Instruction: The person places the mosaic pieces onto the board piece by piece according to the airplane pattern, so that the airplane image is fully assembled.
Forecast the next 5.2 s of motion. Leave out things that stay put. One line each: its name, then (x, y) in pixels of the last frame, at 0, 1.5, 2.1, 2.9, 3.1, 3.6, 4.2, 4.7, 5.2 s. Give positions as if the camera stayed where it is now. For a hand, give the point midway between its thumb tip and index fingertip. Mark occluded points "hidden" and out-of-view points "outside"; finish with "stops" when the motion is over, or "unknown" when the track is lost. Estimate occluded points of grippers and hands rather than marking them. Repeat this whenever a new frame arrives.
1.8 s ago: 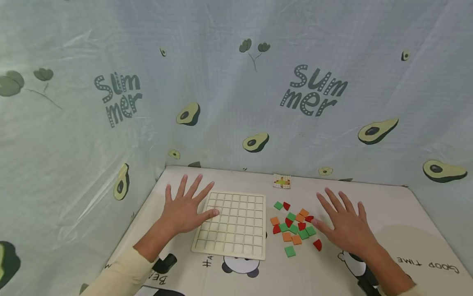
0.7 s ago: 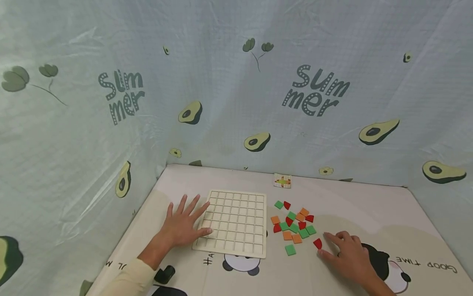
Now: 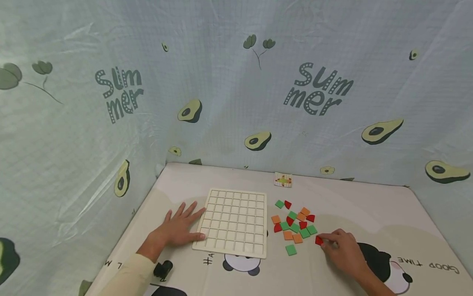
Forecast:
red quarter-circle tile: (319, 240) (314, 240) (313, 238) (302, 230) (298, 229) (288, 226) (278, 221) (273, 220) (269, 217)
right hand: (316, 241) (308, 241) (306, 240) (295, 231) (291, 230) (282, 227) (273, 223) (267, 222) (263, 219)

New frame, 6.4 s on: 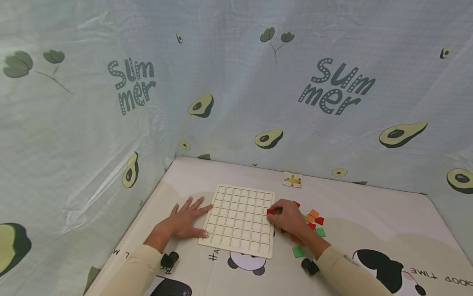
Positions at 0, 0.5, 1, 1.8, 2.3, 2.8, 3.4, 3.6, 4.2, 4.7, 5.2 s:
right hand: (265, 214) (263, 213) (262, 212) (262, 211) (266, 212) (289, 221) (317, 228) (321, 226) (312, 216) (312, 215) (306, 216)

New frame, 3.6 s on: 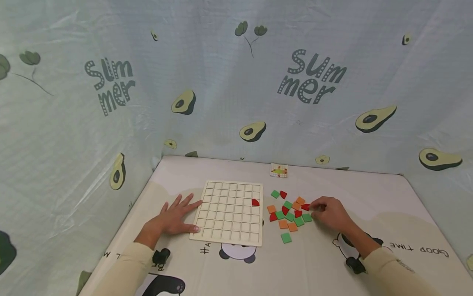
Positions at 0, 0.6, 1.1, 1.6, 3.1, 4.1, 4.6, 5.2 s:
orange square tile: (300, 201) (300, 200) (300, 199) (295, 201) (274, 208) (260, 210) (257, 210) (256, 210)
right hand: (308, 211) (299, 203) (299, 202) (293, 204) (272, 211) (258, 210) stops

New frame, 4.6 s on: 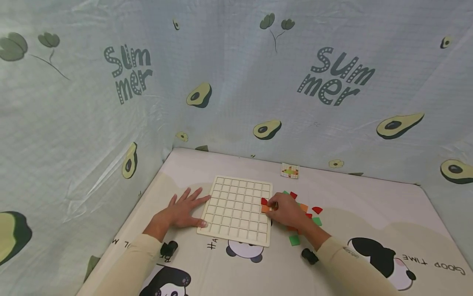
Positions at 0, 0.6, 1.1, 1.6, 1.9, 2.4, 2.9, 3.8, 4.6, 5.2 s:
red quarter-circle tile: (308, 216) (308, 216) (308, 216) (308, 216) (308, 216) (307, 216) (305, 216) (297, 215) (282, 216) (272, 217)
right hand: (263, 210) (264, 209) (287, 209) (314, 209) (313, 213) (304, 217) (301, 217) (291, 217) (276, 217) (266, 219)

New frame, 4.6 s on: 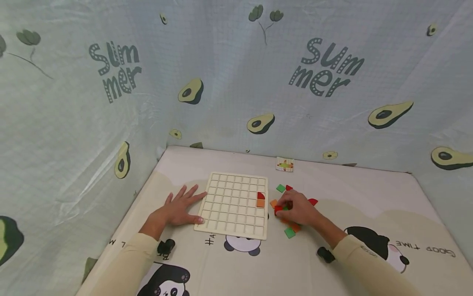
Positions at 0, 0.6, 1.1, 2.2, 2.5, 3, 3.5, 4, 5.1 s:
red quarter-circle tile: (279, 209) (269, 211) (264, 210) (260, 210) stops
orange square tile: (299, 199) (299, 199) (299, 199) (299, 199) (299, 199) (299, 199) (299, 199) (299, 201) (289, 197)
right hand: (273, 210) (263, 212) (258, 211) (255, 212) (256, 210) (258, 210) (291, 200) (295, 201) (286, 198)

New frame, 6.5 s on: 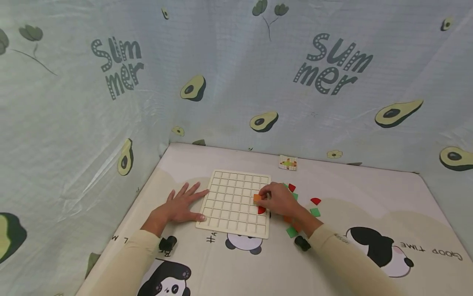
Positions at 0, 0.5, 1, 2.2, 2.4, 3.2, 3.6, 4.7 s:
right hand: (255, 199) (252, 199) (252, 200) (254, 200) (264, 201) (286, 220) (286, 221) (277, 217)

